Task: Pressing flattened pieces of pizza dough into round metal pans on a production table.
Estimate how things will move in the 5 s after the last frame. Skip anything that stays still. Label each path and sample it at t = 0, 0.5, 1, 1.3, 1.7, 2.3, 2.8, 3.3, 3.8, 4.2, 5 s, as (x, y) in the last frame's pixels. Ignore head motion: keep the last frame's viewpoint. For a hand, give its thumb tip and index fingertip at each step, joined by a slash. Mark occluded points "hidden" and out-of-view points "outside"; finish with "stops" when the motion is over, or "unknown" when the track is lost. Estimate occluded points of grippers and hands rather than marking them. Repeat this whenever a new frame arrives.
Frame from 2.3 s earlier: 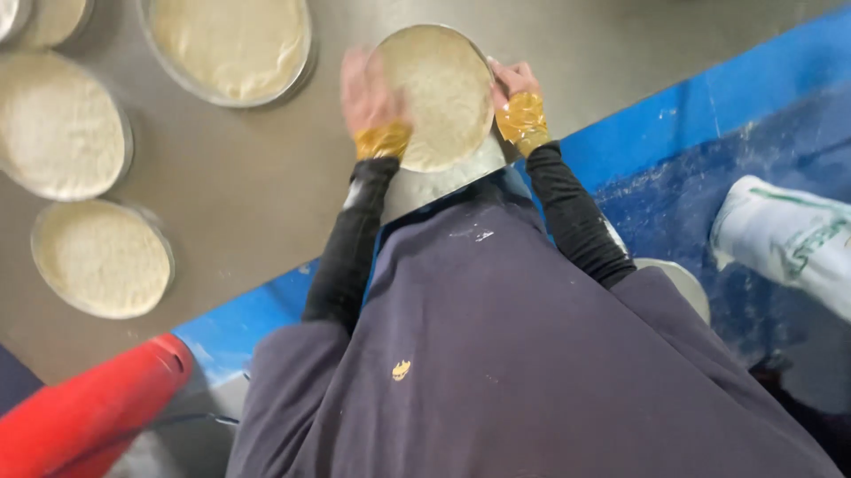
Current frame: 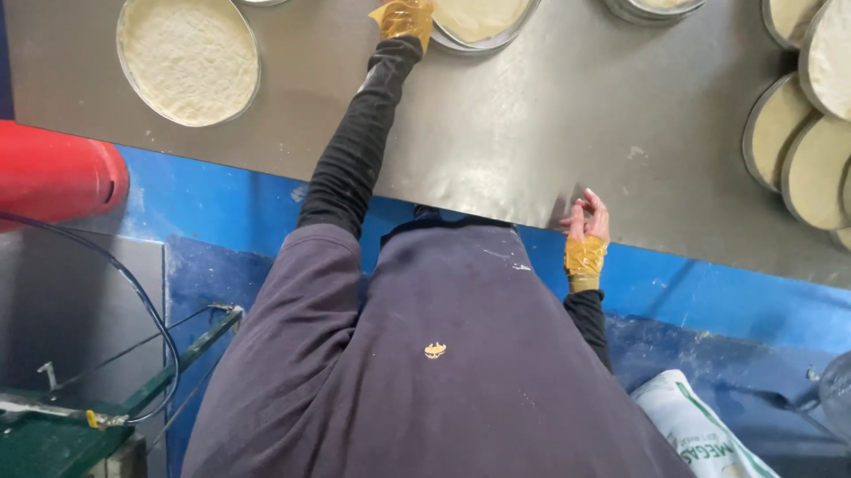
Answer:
round metal pan of dough: hidden (515, 149) (510, 157) (507, 154) (498, 149) (494, 150) (490, 147) (479, 149) (475, 137) (482, 126) (473, 151)
right hand: (577, 206)/(591, 190) (559, 173)/(580, 163) (446, 193)/(455, 152) (446, 167)/(464, 125) (443, 202)/(451, 153) (432, 180)/(449, 132) (430, 177)/(440, 137) (426, 193)/(431, 146) (424, 194)/(429, 146) (419, 167)/(432, 125) (416, 169)/(432, 126)

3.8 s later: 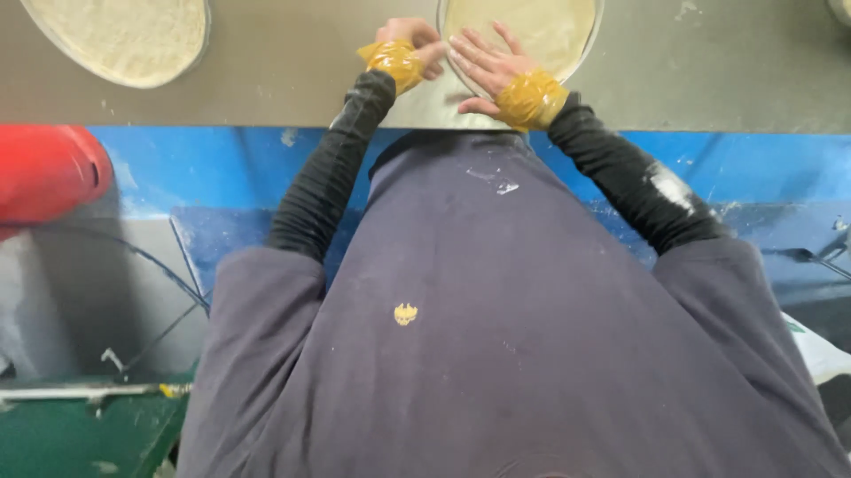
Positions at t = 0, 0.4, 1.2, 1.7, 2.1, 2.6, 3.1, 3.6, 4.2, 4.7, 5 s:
round metal pan of dough: (520, 29) (524, 13) (516, 46) (516, 38) (511, 31) (517, 27) (518, 37) (526, 43) (534, 34) stops
left hand: (443, 50)/(437, 51) (445, 36)/(437, 35) (437, 44)/(430, 44) (438, 42)/(431, 38) (438, 41)/(430, 31) (436, 38)/(430, 25) (437, 35)/(436, 23) (444, 38)/(442, 33) (457, 33)/(453, 28) (456, 41)/(454, 37) (454, 52)/(449, 45)
right hand: (455, 115)/(453, 52) (444, 83)/(451, 24) (442, 86)/(453, 26) (453, 111)/(448, 50) (442, 104)/(442, 39) (441, 75)/(448, 15) (444, 81)/(448, 26) (450, 84)/(454, 29) (458, 107)/(460, 45) (460, 90)/(471, 25) (457, 98)/(466, 39)

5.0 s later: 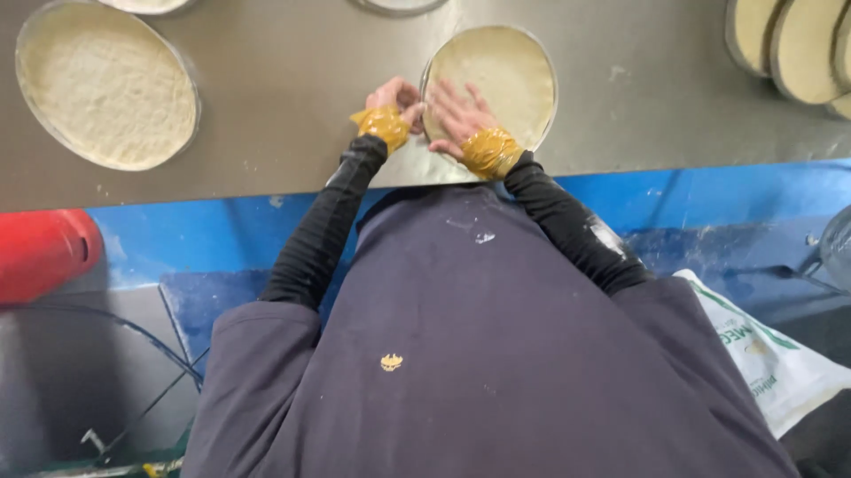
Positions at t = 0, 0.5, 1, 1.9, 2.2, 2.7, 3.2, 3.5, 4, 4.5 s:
round metal pan of dough: (491, 97) (488, 88) (481, 83) (480, 70) (481, 68) (481, 66) (485, 68) (518, 79) (552, 97) (798, 82)
left hand: (421, 111)/(416, 105) (423, 113)/(418, 109) (417, 108)/(409, 107) (417, 112)/(411, 110) (420, 112)/(412, 111) (423, 109)/(413, 108) (519, 107)/(516, 25) (515, 76)/(511, 12) (493, 80)/(488, 72) (685, 87)/(664, 79)
right hand: (426, 151)/(429, 100) (420, 114)/(430, 68) (415, 143)/(418, 93) (406, 84)/(422, 38) (416, 72)/(437, 25) (470, 69)/(504, 11) (549, 90)/(560, 61) (578, 90)/(589, 61) (631, 100)/(635, 85) outside

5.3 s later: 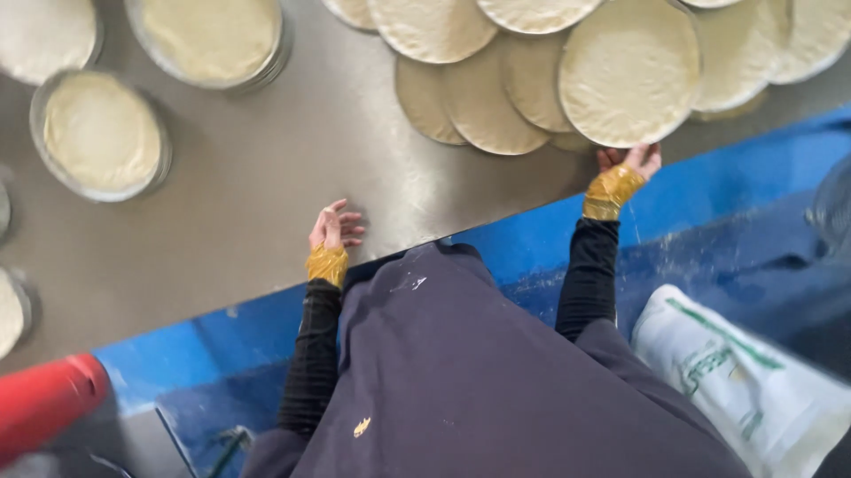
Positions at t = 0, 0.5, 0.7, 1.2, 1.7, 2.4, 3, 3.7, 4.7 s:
round metal pan of dough: (100, 134) (100, 134) (100, 134) hidden hidden (185, 227) (193, 221) (184, 234) (162, 237)
left hand: (328, 209)/(344, 203) (267, 246)/(276, 242) (178, 238)/(182, 238) unknown
right hand: (650, 144)/(656, 140) (515, 197)/(523, 189) (462, 201)/(466, 191) (340, 260)/(348, 246) (276, 246)/(284, 230) (182, 287)/(176, 243) (155, 265)/(148, 218) (142, 278)/(139, 237) (154, 316)/(142, 269)

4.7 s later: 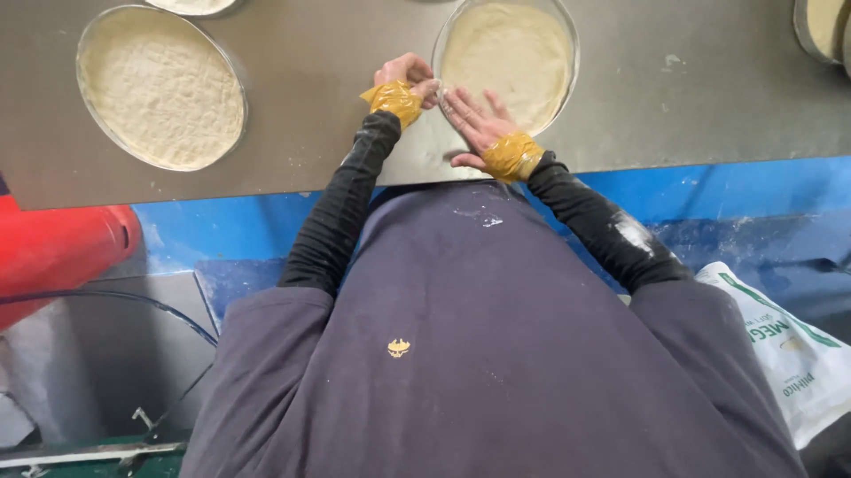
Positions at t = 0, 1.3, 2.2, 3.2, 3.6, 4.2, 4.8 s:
round metal pan of dough: (507, 65) (498, 69) (492, 71) (489, 71) (487, 77) (493, 78) (498, 75)
left hand: (434, 78)/(430, 76) (427, 78)/(421, 75) (421, 88)/(416, 82) (417, 70)/(411, 66) (418, 80)/(412, 76) (425, 82)/(411, 76) (423, 76)/(418, 68)
right hand: (449, 162)/(445, 100) (426, 115)/(435, 55) (418, 128)/(431, 58) (422, 113)/(425, 64) (421, 123)/(423, 76) (422, 92)/(434, 46) (431, 101)/(432, 58)

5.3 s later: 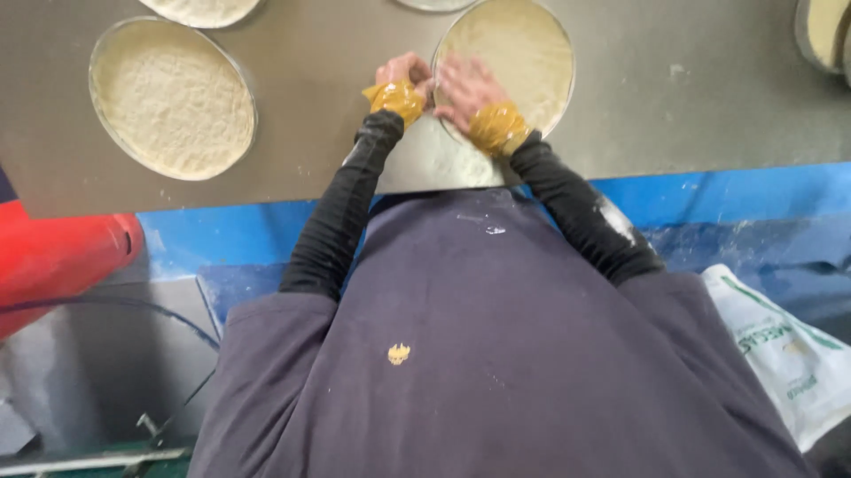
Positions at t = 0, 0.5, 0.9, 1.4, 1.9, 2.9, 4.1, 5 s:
round metal pan of dough: (504, 73) (503, 72) (503, 77) (504, 88) (503, 77) (515, 70) outside outside
left hand: (432, 79)/(425, 75) (433, 90)/(428, 83) (432, 91)/(426, 84) (433, 98)/(427, 93) (432, 96)/(426, 91) (552, 102)/(542, 23) (749, 50)/(721, 35) (484, 71)/(479, 72)
right hand: (432, 115)/(437, 70) (434, 116)/(440, 66) (436, 90)/(448, 40) (439, 132)/(441, 80) (429, 65)/(448, 29) (574, 103)/(584, 76) outside (830, 116)/outside

